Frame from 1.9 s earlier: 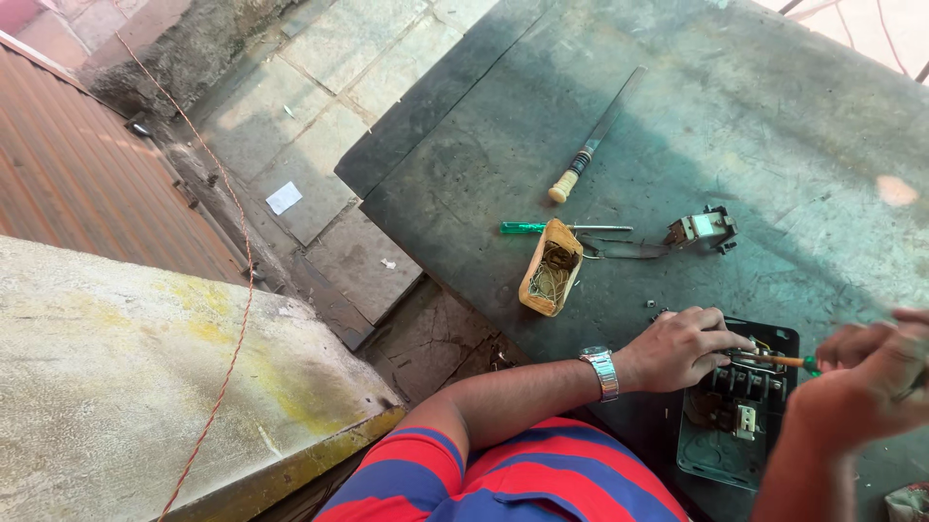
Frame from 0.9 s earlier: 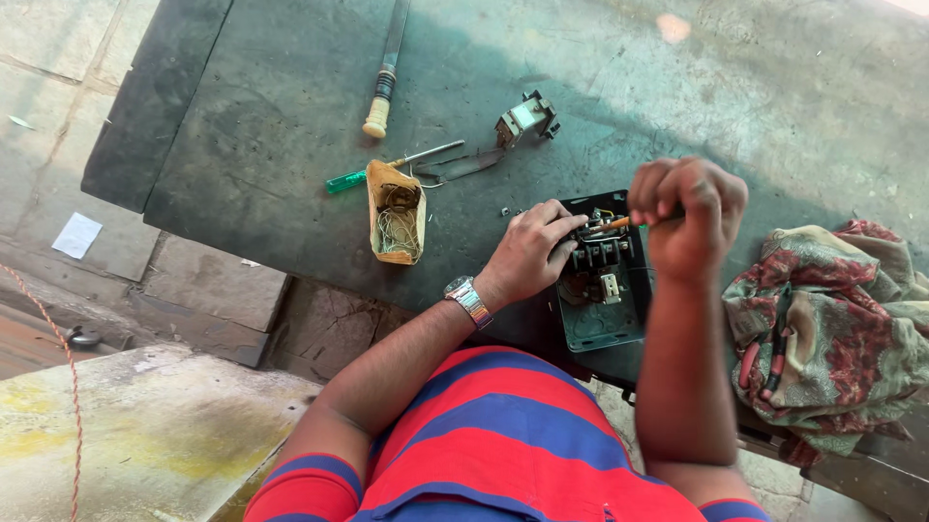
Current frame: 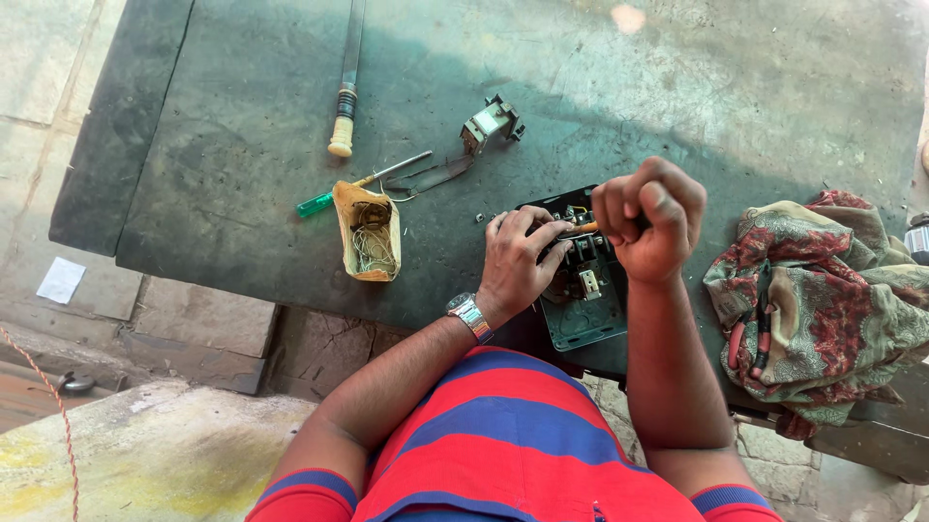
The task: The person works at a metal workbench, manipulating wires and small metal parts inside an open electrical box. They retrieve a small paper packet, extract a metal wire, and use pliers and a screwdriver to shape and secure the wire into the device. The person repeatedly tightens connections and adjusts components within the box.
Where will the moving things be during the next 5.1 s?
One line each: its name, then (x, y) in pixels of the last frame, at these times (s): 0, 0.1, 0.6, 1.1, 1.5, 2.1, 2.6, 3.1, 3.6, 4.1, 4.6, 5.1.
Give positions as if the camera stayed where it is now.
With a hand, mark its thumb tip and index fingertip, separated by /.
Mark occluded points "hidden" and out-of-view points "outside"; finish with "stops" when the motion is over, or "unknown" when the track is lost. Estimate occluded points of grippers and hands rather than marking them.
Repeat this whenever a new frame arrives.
green-handled screwdriver with orange shaft sleeve: (604, 225) (599, 227) hidden hidden hidden (624, 245) (613, 259) (616, 273) (610, 275) (628, 272) (728, 293) (755, 303)
left hand: (568, 248)/(567, 226) (568, 248)/(568, 227) (566, 247)/(563, 229) (568, 249)/(568, 230) (567, 248)/(568, 229) (577, 244)/(579, 235) (571, 252)/(571, 242) (573, 258)/(573, 247) (573, 260)/(578, 247) stops
right hand: (659, 183)/(640, 215) (646, 196)/(630, 222) (601, 211)/(582, 224) (656, 205)/(626, 243) (670, 179)/(644, 218) (603, 237)/(605, 227) (590, 252)/(596, 242) (594, 258)/(596, 244) (591, 263)/(590, 247) (609, 257)/(609, 241) (694, 251)/(694, 240) (713, 259)/(714, 248)

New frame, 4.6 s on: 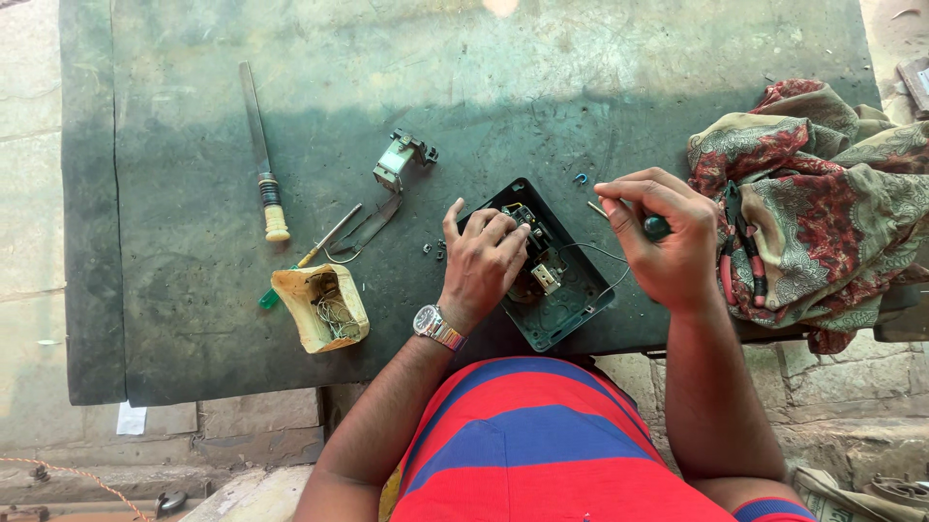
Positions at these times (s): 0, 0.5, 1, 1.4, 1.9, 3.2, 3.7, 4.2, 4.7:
green-handled screwdriver with orange shaft sleeve: (653, 226) (675, 230) (734, 226) (757, 214) (753, 229) (527, 199) (524, 202) (524, 191) (538, 189)
left hand: (523, 243)/(525, 227) (523, 243)/(526, 230) (519, 232)/(526, 224) (513, 243)/(525, 228) (539, 237)/(528, 244) (531, 232)/(530, 213) stops
right hand: (608, 197)/(601, 187) (621, 201)/(615, 191) (671, 208)/(668, 199) (687, 200)/(686, 191) (694, 213)/(692, 206) (558, 167)/(546, 179) (551, 169)/(548, 180) (561, 181)/(558, 145) (555, 186)/(561, 159)

